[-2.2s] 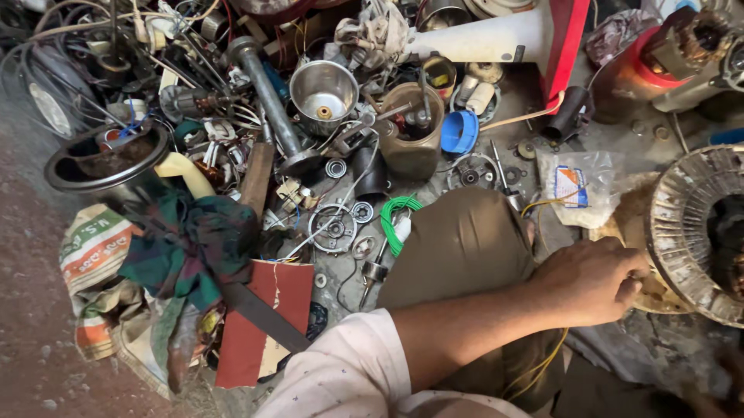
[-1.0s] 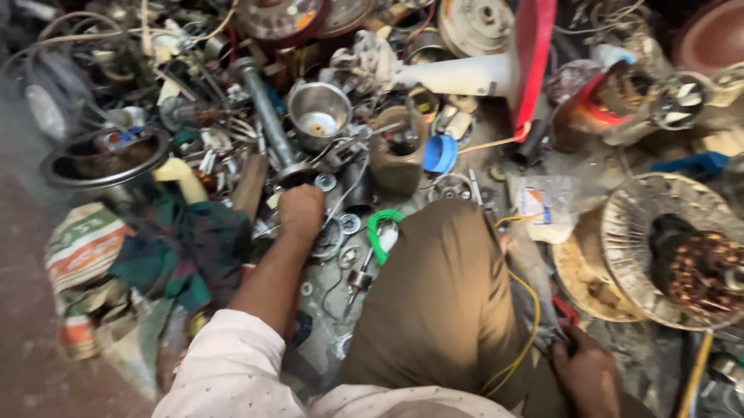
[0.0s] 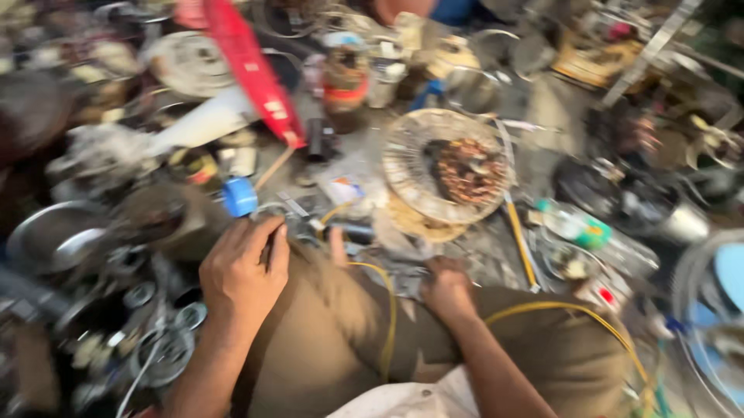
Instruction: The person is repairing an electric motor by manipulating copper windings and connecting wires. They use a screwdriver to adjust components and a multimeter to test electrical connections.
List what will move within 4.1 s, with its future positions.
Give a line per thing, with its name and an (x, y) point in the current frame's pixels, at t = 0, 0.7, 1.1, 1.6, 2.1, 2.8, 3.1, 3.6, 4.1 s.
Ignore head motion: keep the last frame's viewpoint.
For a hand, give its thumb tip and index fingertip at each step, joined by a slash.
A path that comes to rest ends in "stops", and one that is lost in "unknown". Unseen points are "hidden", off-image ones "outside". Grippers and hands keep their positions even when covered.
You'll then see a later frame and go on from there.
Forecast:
grey cloth rag: (401, 265) (417, 276) stops
left hand: (283, 230)/(277, 222) (447, 193)/(452, 186) (439, 201)/(457, 193) (449, 204)/(451, 188) (452, 205)/(458, 184) (386, 142)/(393, 124) (394, 145)/(402, 129) (399, 147)/(409, 131) (430, 174)/(440, 157)
right hand: (425, 281)/(425, 260) (442, 253)/(450, 240) (464, 211)/(467, 198) (465, 208)/(469, 201) (467, 209)/(471, 199) (453, 212)/(465, 189) (456, 208)/(463, 200) (463, 201)/(468, 201) (478, 199)/(476, 202)

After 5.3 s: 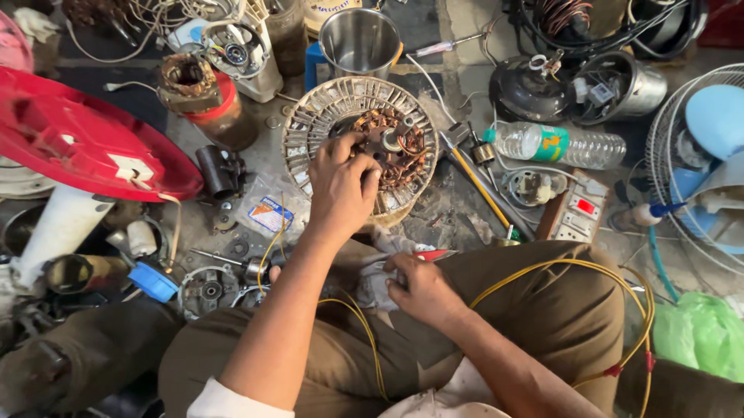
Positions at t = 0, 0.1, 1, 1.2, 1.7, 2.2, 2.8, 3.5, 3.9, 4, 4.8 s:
yellow test lead wires: (365, 325) (365, 325) (365, 325) (365, 325) (353, 315) (325, 339) (321, 314) (333, 314) (357, 329) stops
small piece of sandpaper: hidden hidden hidden hidden hidden hidden hidden (387, 227) (395, 247) (386, 249) (424, 167)
left hand: (378, 175)/(373, 170) (377, 172)/(373, 168) (371, 180)/(370, 173) (377, 179)/(373, 172) (273, 243)/(270, 257) (229, 282)/(246, 272) (220, 244)/(233, 240) (256, 250)/(226, 231) (386, 251)/(376, 239) (383, 257)/(379, 248) (358, 190)/(352, 158)
right hand: (389, 284)/(389, 268) (387, 285)/(387, 270) (384, 289)/(384, 276) (385, 287)/(387, 262) (350, 319)/(344, 292) (349, 360)/(341, 347) (406, 226)/(399, 214) (393, 212)/(389, 217) (404, 237)/(399, 239) (401, 251)/(399, 239) (417, 166)/(419, 155)

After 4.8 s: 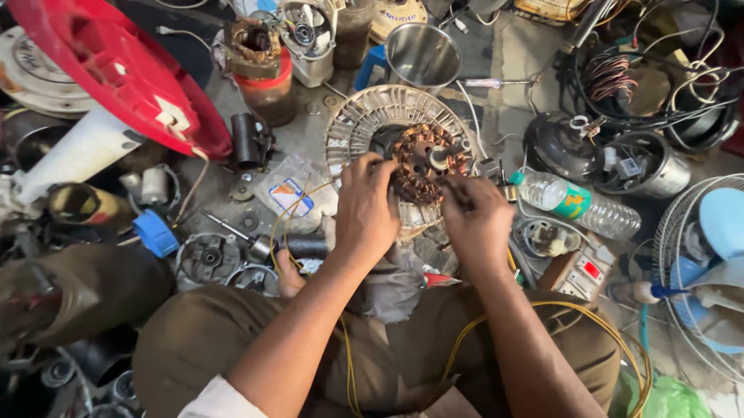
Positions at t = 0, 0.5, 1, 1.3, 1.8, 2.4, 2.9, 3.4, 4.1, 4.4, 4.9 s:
copper-wound fan stator with shaft: (425, 161) (429, 160) (427, 160) (427, 161) (429, 166) (433, 168) (437, 173) (428, 171) stops
small piece of sandpaper: (457, 194) (437, 197) (433, 196) (449, 192) (471, 237) (461, 250) (438, 228) (431, 218) (440, 231) (436, 225) (464, 238)
left hand: (387, 199)/(392, 167) (383, 199)/(393, 168) (385, 198)/(394, 168) (385, 195)/(391, 166) (411, 157)/(395, 143) (439, 169)/(424, 137) (446, 185)/(430, 148) (436, 177)/(418, 146) (436, 178)/(415, 148) stops
right hand: (450, 191)/(455, 182) (432, 198)/(433, 182) (423, 194)/(433, 185) (438, 194)/(446, 189) (465, 253)/(473, 221) (463, 244)/(464, 235) (428, 224)/(432, 219) (423, 216)/(430, 207) (434, 230)/(436, 222) (426, 223)/(430, 214) (450, 239)/(455, 229)

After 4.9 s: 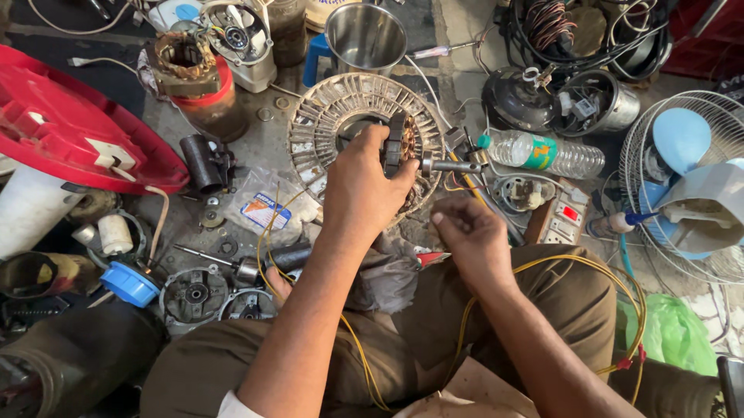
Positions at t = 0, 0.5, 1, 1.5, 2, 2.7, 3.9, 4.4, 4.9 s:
copper-wound fan stator with shaft: (401, 157) (404, 158) (397, 159) (394, 159) (375, 153) (381, 153) (394, 157) stops
small piece of sandpaper: (449, 211) (422, 200) (428, 210) (457, 198) (436, 167) (400, 168) (437, 178) (448, 190) (417, 189)
left hand: (412, 161)/(386, 138) (416, 165)/(389, 136) (409, 161)/(382, 136) (401, 157)/(375, 132) (362, 135)/(333, 123) (383, 140)/(357, 118) (401, 151)/(370, 120) stops
right hand: (436, 215)/(438, 204) (406, 206)/(411, 192) (416, 214)/(419, 201) (439, 205)/(445, 189) (425, 176)/(426, 164) (407, 182)/(402, 165) (430, 186)/(434, 161) (435, 194)/(435, 186) (409, 199)/(410, 178)

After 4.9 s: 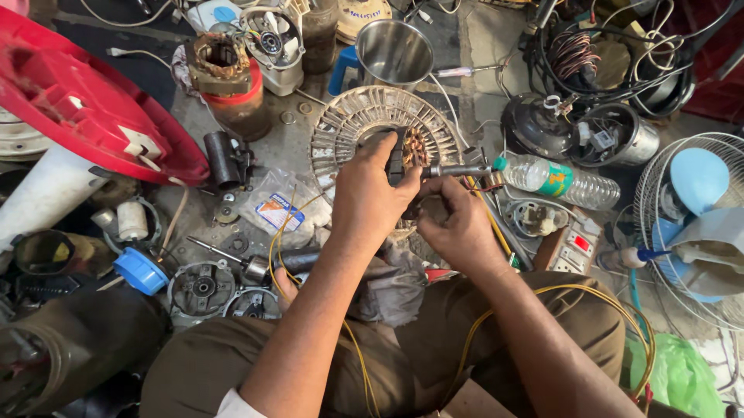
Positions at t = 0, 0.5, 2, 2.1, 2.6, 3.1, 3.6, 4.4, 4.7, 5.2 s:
small piece of sandpaper: (431, 207) (471, 236) (433, 209) (436, 211) (432, 213) (430, 217) (468, 218) (465, 236) (461, 223) (435, 208)
right hand: (422, 215)/(426, 194) (477, 229)/(477, 207) (425, 214)/(426, 208) (432, 211)/(430, 207) (426, 217)/(429, 208) (421, 223)/(426, 209) (464, 206)/(459, 203) (470, 235)/(454, 225) (459, 238)/(451, 214) (430, 218)/(433, 202)

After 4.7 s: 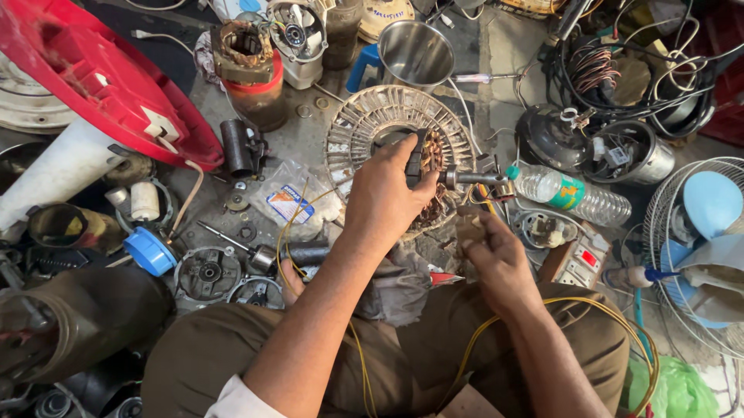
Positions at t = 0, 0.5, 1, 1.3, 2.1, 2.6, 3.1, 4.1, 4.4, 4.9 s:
copper-wound fan stator with shaft: (427, 175) (426, 175) (428, 176) (428, 177) (421, 174) (397, 167) (413, 170) (412, 166) (417, 169) (407, 181)
small piece of sandpaper: (470, 229) (445, 211) (458, 213) (465, 219) (483, 230) (479, 240) (462, 254) hidden hidden hidden
left hand: (436, 172)/(413, 135) (435, 174)/(411, 136) (436, 173)/(412, 134) (436, 175)/(413, 136) (425, 167)/(404, 132) (377, 155)/(368, 146) (392, 169)/(386, 155) (390, 166)/(385, 161) (396, 189)/(377, 157) (388, 196)/(369, 177)
right hand: (467, 244)/(460, 219) (439, 221)/(444, 205) (447, 220)/(459, 199) (452, 224)/(460, 213) (466, 228)/(471, 218) (469, 246)/(473, 220) (466, 252)/(456, 240) (452, 211)/(445, 199) (441, 215)/(438, 197) (439, 218)/(437, 201)

